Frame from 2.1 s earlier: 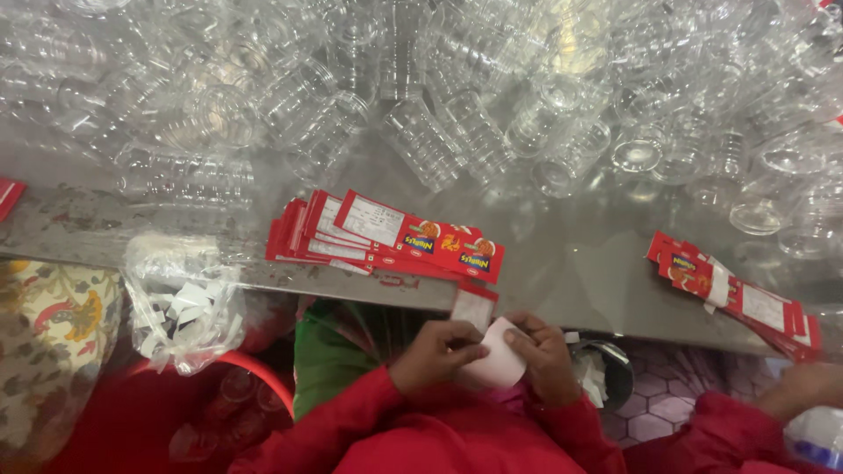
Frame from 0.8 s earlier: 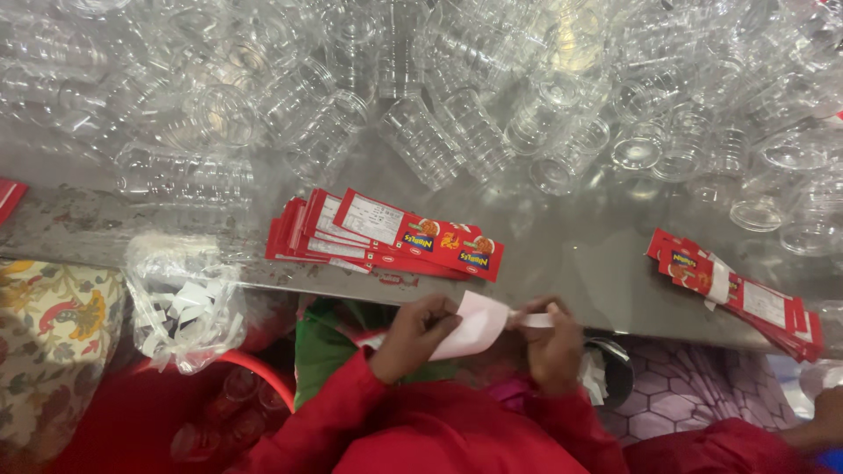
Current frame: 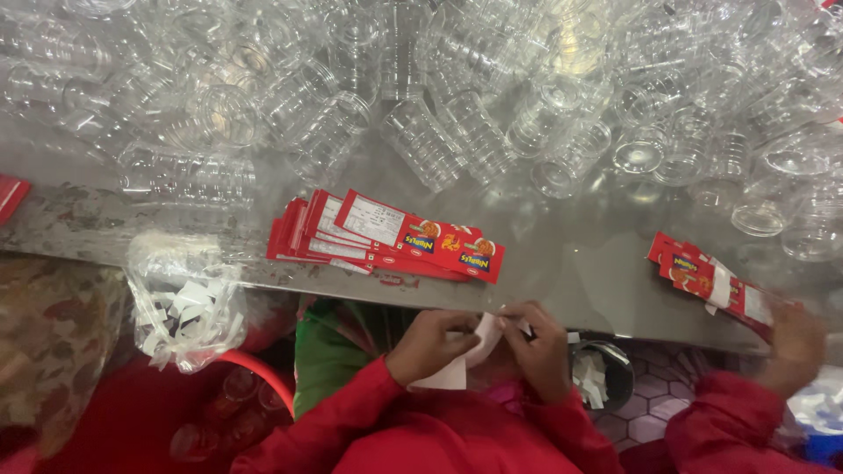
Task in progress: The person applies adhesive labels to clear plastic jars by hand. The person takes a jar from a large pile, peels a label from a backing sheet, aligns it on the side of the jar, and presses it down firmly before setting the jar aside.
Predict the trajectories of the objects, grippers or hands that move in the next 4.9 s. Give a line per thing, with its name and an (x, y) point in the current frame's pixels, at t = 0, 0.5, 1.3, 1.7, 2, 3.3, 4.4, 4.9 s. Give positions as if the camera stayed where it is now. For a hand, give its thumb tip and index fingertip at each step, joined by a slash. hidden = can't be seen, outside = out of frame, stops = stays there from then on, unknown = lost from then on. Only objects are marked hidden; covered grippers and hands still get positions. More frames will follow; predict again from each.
red adhesive jar label: (472, 350) (468, 343) (478, 350) (540, 402) (589, 334) (458, 353) (475, 312) (373, 334)
clear plastic jar: (424, 144) (424, 144) (424, 144) (424, 144) (424, 144) (456, 353) (476, 314) (363, 331)
left hand: (475, 339)/(477, 330) (467, 333)/(474, 320) (474, 340)/(488, 327) (546, 354)/(567, 348) (470, 202)/(439, 151) (437, 331)/(427, 324) (449, 321)/(451, 288) (359, 318)/(350, 310)
right hand: (501, 324)/(501, 317) (502, 325)/(501, 317) (582, 367)/(585, 353) (527, 365)/(520, 360) (610, 322)/(612, 314) (487, 337)/(481, 331) (501, 325)/(502, 314) (502, 307)/(511, 287)

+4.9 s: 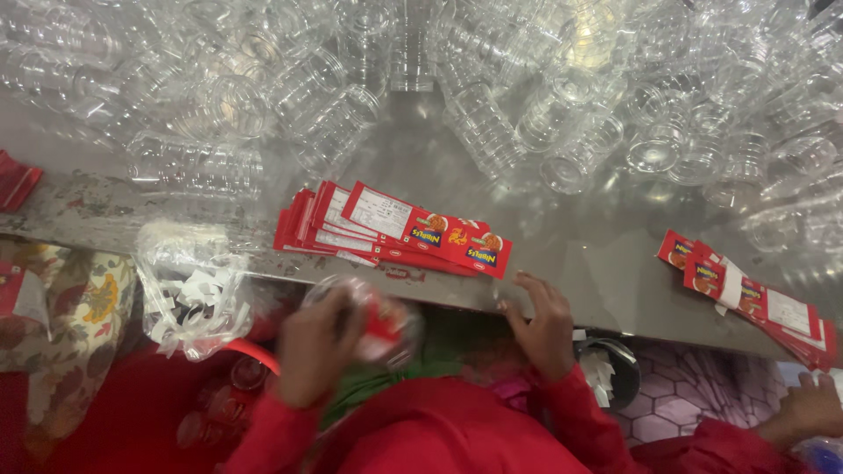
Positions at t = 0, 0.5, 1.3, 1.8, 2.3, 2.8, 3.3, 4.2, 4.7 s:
red adhesive jar label: (428, 229) (421, 236) (339, 212) (413, 219) (496, 343) (480, 360) (466, 359) (449, 355) (475, 355)
left hand: (366, 309)/(356, 301) (399, 328)/(398, 295) (308, 203)/(311, 207) (463, 230)/(459, 231) (495, 340)/(495, 337) (484, 337)/(492, 323) (481, 334)/(490, 321) (412, 306)/(423, 286) (481, 336)/(491, 323)
right hand: (508, 301)/(518, 281) (513, 277)/(503, 263) (541, 313)/(538, 284) (524, 331)/(524, 307) (536, 336)/(529, 311) (503, 331)/(501, 322) (495, 331)/(493, 316) (533, 324)/(523, 334) (496, 329)/(495, 315)

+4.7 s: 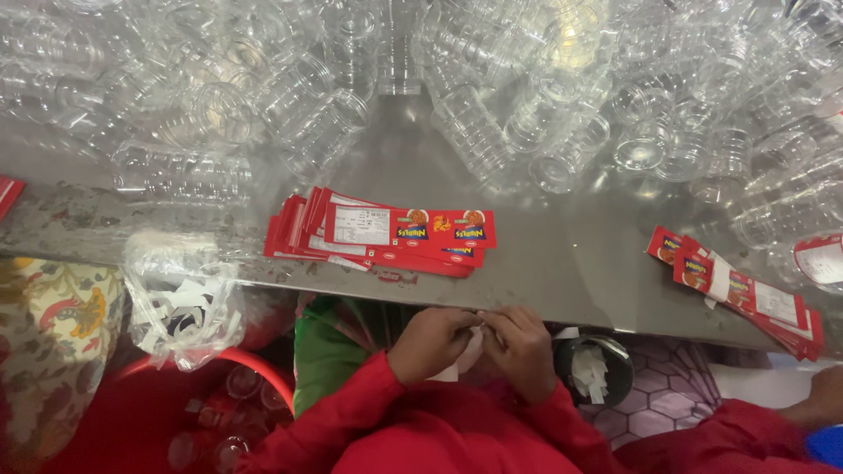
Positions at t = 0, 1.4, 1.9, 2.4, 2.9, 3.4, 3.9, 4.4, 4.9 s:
red adhesive jar label: (464, 353) (448, 333) (553, 409) (603, 316) (531, 371) (541, 316) (471, 347) (459, 312) (454, 270)
clear plastic jar: (470, 133) (470, 133) (470, 133) (470, 133) (470, 133) (446, 340) (454, 345) (455, 330) (451, 271)
left hand: (472, 335)/(481, 322) (446, 323)/(454, 306) (553, 390)/(571, 388) (509, 222)/(517, 210) (454, 161)/(454, 154) (456, 297)/(448, 290) (434, 327)/(433, 326) (442, 282)/(433, 288) (423, 285)/(413, 278)
right hand: (486, 327)/(485, 313) (589, 326)/(584, 322) (546, 369)/(543, 339) (610, 317)/(604, 309) (545, 343)/(539, 340) (555, 303)/(547, 297) (496, 336)/(503, 334) (474, 341)/(476, 292) (485, 331)/(480, 302)

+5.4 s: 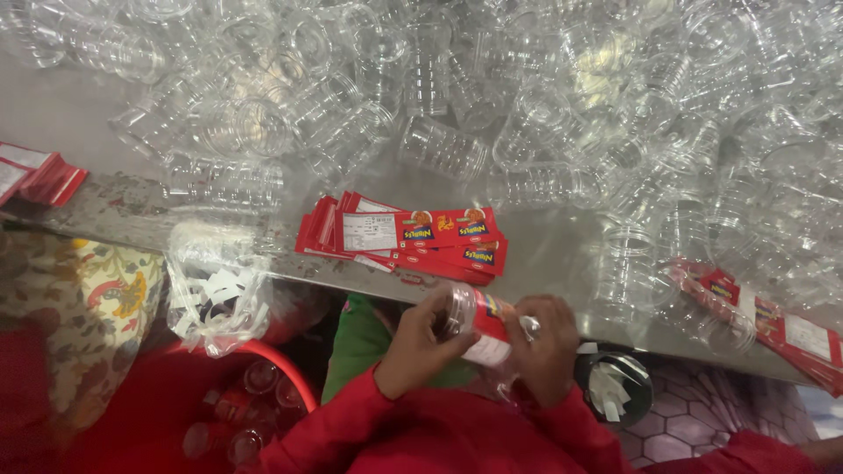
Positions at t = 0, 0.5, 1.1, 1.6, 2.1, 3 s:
red adhesive jar label: (486, 327) (192, 355) hidden hidden hidden hidden
clear plastic jar: (490, 327) (194, 358) hidden hidden hidden hidden
red adhesive jar label: (416, 229) (416, 229) (415, 224) (514, 355) (493, 362) (503, 311)
clear plastic jar: (514, 375) (528, 354) (586, 248) (596, 211) stops
left hand: (475, 334)/(472, 302) (390, 335)/(382, 305) (460, 237)/(455, 231) (494, 353)/(496, 342) (486, 351)/(492, 339) (478, 304)/(468, 310)
right hand: (504, 314)/(520, 313) (539, 325)/(549, 302) (572, 304)/(605, 276) (531, 331)/(524, 319) (513, 339)/(510, 327) (503, 340)/(495, 325)

